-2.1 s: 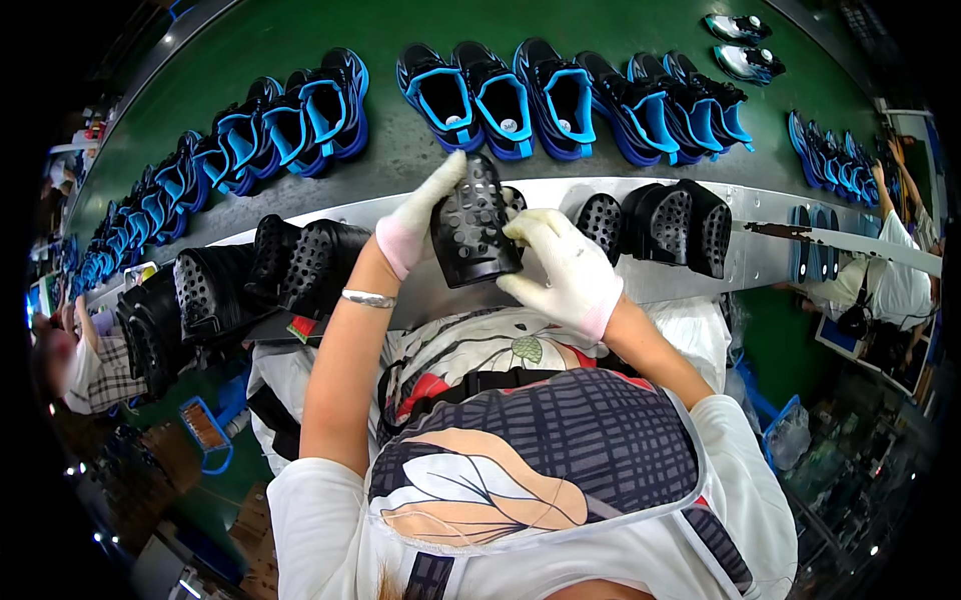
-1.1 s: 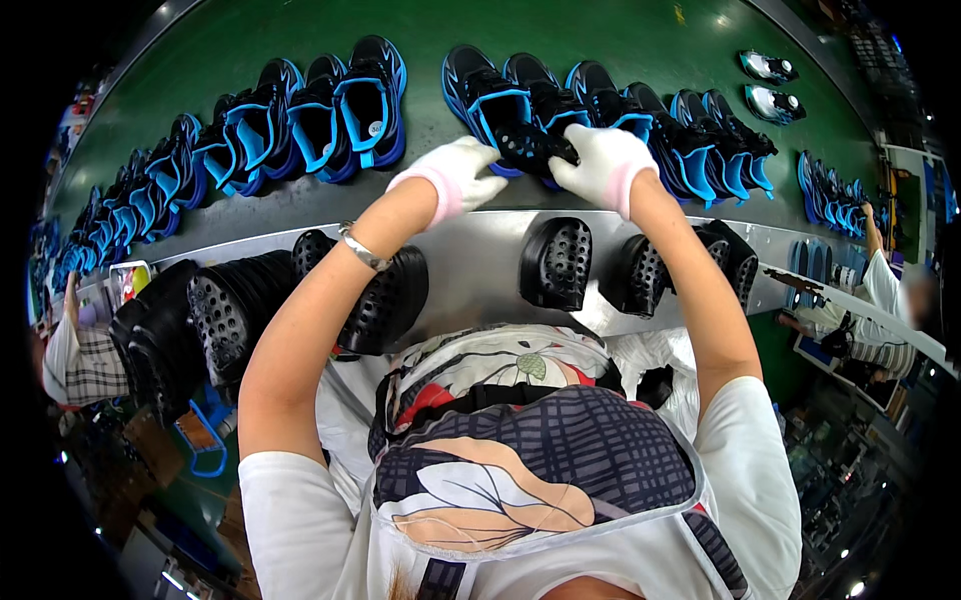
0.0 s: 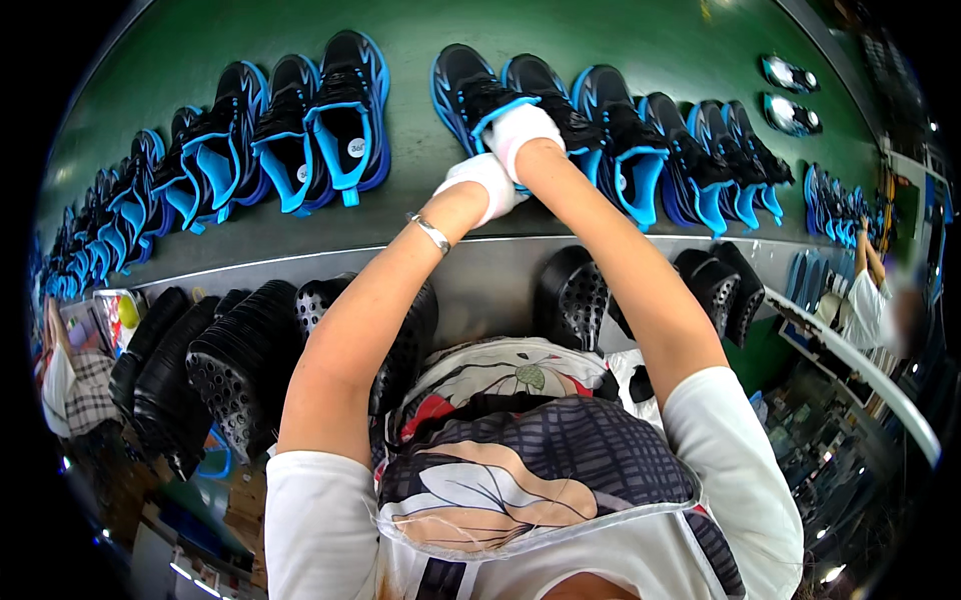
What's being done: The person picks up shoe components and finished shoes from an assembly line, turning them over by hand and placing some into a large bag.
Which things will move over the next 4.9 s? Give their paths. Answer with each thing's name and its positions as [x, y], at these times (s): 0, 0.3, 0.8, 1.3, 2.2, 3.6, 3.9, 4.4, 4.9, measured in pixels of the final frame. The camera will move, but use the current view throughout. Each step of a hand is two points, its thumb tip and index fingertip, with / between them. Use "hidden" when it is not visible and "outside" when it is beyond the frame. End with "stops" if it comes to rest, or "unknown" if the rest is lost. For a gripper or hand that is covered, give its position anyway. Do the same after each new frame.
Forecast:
black and blue sneaker: [478, 102] [486, 98] [436, 137] stops
black and blue sneaker: [550, 105] [550, 105] [550, 105] [550, 105] [550, 105] [531, 116] [527, 116] [493, 127] [485, 137]
black perforated shoe insert: hidden hidden [670, 301] [668, 296] [630, 267] hidden hidden hidden hidden
left hand: [522, 194]/[505, 181] [499, 191]/[493, 164] [529, 240]/[543, 193] [597, 312]/[590, 284] [649, 277]/[647, 261] [559, 226]/[547, 211] [552, 207]/[543, 199] [461, 192]/[482, 160] [600, 274]/[596, 240]
right hand: [485, 126]/[491, 119] [494, 153]/[498, 124] [679, 330]/[681, 322] [654, 335]/[670, 319] [642, 317]/[658, 284] [540, 150]/[548, 156] [532, 139]/[529, 131] [685, 241]/[683, 216] [621, 329]/[633, 309]

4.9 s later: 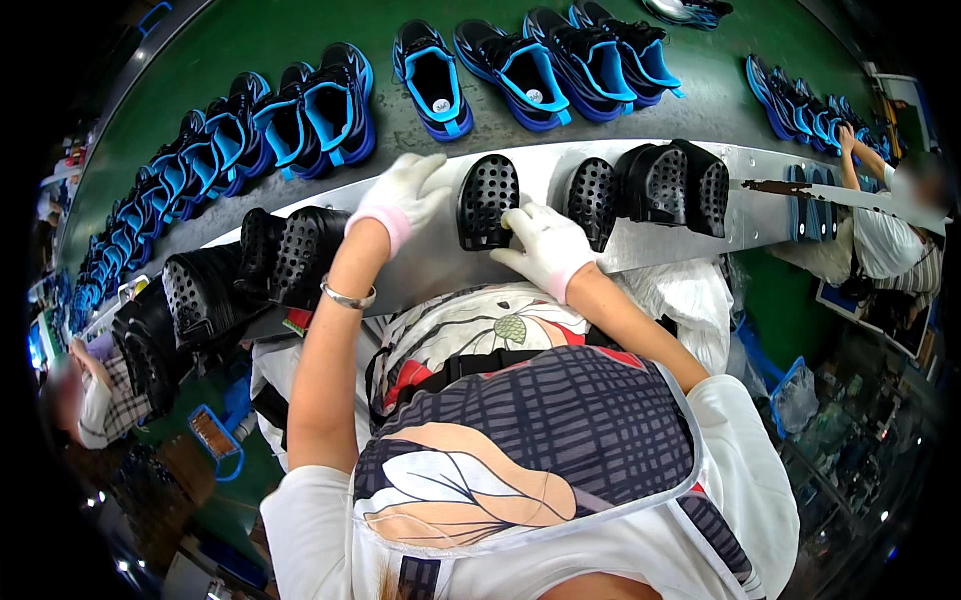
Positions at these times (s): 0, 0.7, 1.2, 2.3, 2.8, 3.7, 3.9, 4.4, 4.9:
black and blue sneaker: [432, 81] [432, 81] [432, 81] [422, 72] [422, 73] [389, 92] stops
black perforated shoe insert: [490, 201] [459, 200] [430, 140] hidden hidden hidden hidden hidden hidden
black perforated shoe insert: hidden hidden hidden hidden hidden [627, 201] [627, 202] [587, 206] [540, 155]
left hand: [444, 190]/[440, 160] [433, 152]/[480, 160] [412, 93]/[424, 97] [438, 158]/[450, 148] [441, 154]/[444, 154] [490, 175]/[491, 144] [518, 201]/[515, 175] [580, 175]/[601, 194] [547, 150]/[549, 144]
right hand: [499, 253]/[512, 229] [505, 244]/[509, 207] [440, 172]/[473, 173] [429, 106]/[450, 109] [419, 82]/[428, 84] [628, 245]/[639, 227] [627, 246]/[638, 226] [626, 261]/[633, 227] [570, 204]/[583, 190]

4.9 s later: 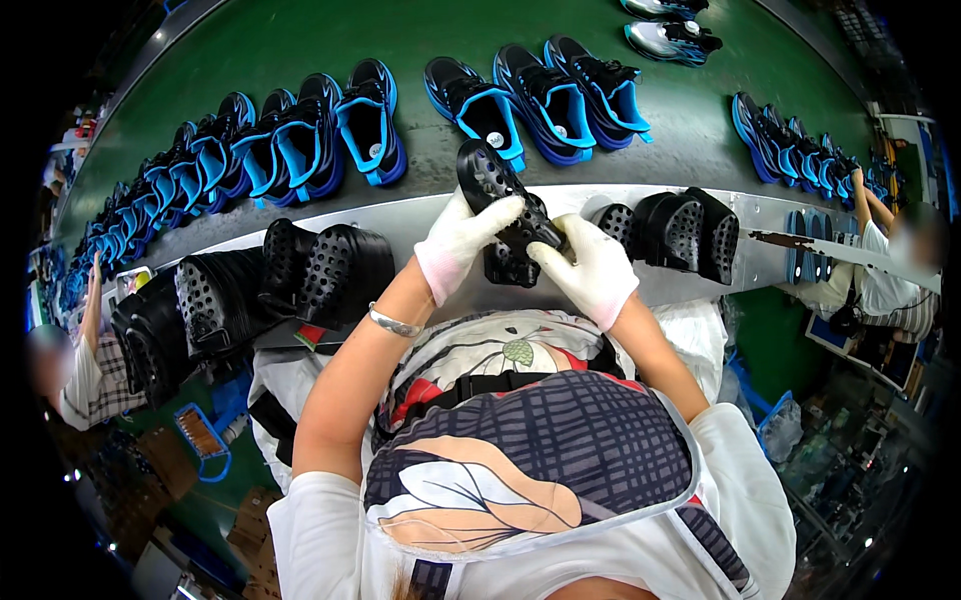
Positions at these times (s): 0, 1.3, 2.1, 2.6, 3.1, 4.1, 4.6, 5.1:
black and blue sneaker: [473, 108] [466, 110] [438, 113] [427, 119] stops
black and blue sneaker: [544, 103] [544, 103] [544, 103] [544, 103] [544, 103] [529, 102] [519, 104] [510, 115]
black perforated shoe insert: [510, 262] [510, 262] [510, 262] [550, 238] [560, 230] [573, 131] hidden hidden
left hand: [511, 198]/[518, 189] [519, 185]/[512, 179] [437, 177]/[452, 145] [514, 247]/[511, 214] [557, 183]/[578, 198] [559, 186]/[550, 153] [557, 177]/[546, 155] [545, 181]/[537, 177]
right hand: [534, 252]/[551, 236] [473, 130]/[486, 128] [574, 236]/[574, 233] [556, 287]/[569, 254] [594, 285]/[598, 237] [590, 142]/[607, 138] [530, 130]/[538, 126] [507, 111]/[518, 128]

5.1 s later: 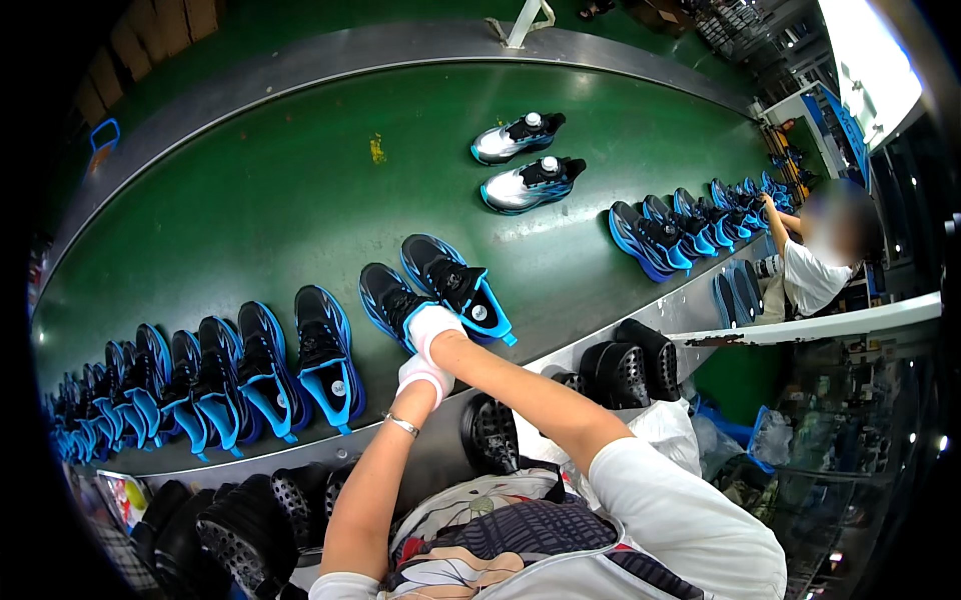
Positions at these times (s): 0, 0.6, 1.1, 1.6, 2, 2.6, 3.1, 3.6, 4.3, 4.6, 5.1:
black and blue sneaker: [399, 306] [378, 325] [368, 337] stops
black and blue sneaker: [455, 285] [455, 285] [455, 285] [455, 285] [455, 285] [455, 285] [438, 289] [427, 281] [424, 296] [422, 320] [422, 320]
black perforated shoe insert: hidden hidden [578, 399] [581, 402] [548, 424] [507, 389] [477, 310] hidden hidden hidden hidden
left hand: [450, 366]/[443, 358] [382, 379]/[387, 351] [479, 410]/[472, 380] [511, 420]/[505, 396] [538, 406]/[551, 402] [510, 388]/[512, 379] [483, 364]/[469, 329] [476, 339]/[466, 330] [455, 351]/[447, 333] [489, 489]/[479, 475] [510, 538]/[508, 533]
right hand: [394, 313]/[411, 318] [517, 396]/[511, 377] [585, 433]/[589, 408] [581, 438]/[588, 419] [579, 455]/[580, 428] [531, 416]/[543, 402] [496, 318]/[517, 309] [443, 302]/[452, 297] [476, 346]/[473, 335] [500, 467]/[490, 454] [497, 477]/[492, 464]

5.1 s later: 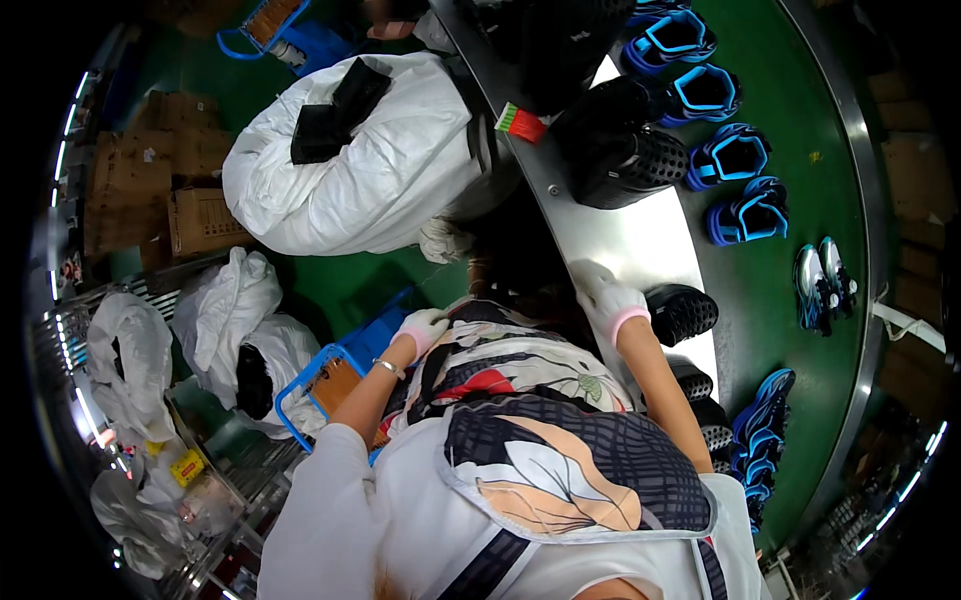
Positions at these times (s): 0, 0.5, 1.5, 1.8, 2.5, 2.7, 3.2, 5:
blue chair with wooden seat: [345, 382] [348, 401] [371, 392] [394, 333] hidden hidden hidden hidden
left hand: [447, 321]/[446, 318] [396, 366]/[393, 356] [423, 371]/[421, 373] [461, 315]/[460, 318] [474, 275]/[470, 271] [473, 266]/[471, 261] [473, 238]/[470, 237] [500, 264]/[495, 263]
right hand: [582, 292]/[590, 287] [576, 249]/[579, 243] [576, 290]/[577, 284] [573, 305]/[575, 300] [598, 290]/[593, 290] [599, 288]/[596, 289] [597, 319]/[601, 311] [639, 327]/[638, 321]

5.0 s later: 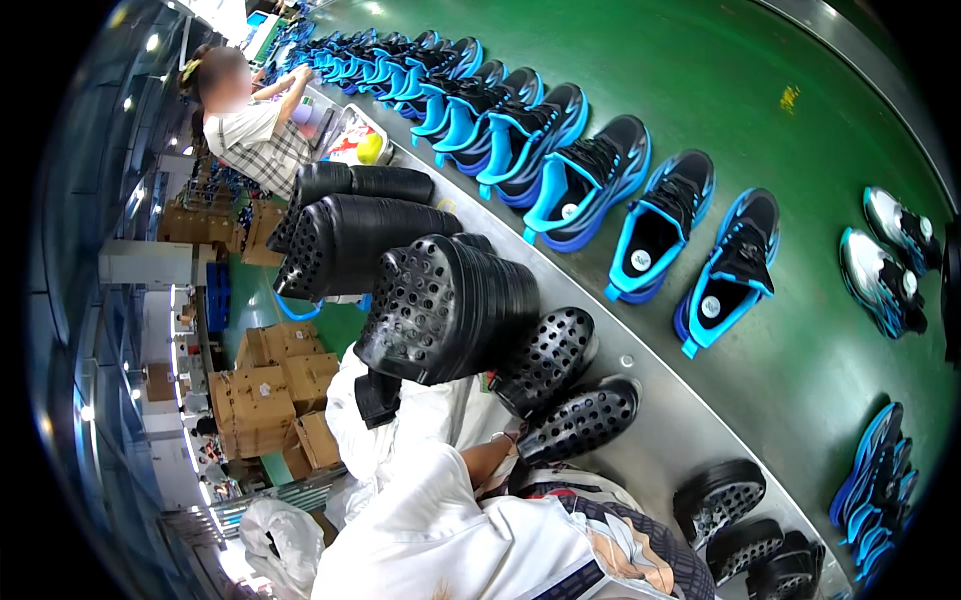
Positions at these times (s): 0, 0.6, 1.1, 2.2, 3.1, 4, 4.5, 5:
small red and green packet: [500, 367] [500, 367] [500, 367] [500, 367] [507, 377] [383, 272] [397, 231] hidden
left hand: [570, 433]/[570, 431] [556, 418]/[553, 415] [572, 412]/[570, 406] [482, 378]/[489, 384] [489, 366]/[490, 362] [376, 281]/[380, 278] [398, 238]/[395, 236] [426, 222]/[429, 230]
right hand: [672, 478]/[674, 469] [666, 508]/[670, 500] [673, 530]/[681, 525] [645, 481]/[644, 476] [654, 476]/[653, 469] [673, 464]/[676, 460] stops

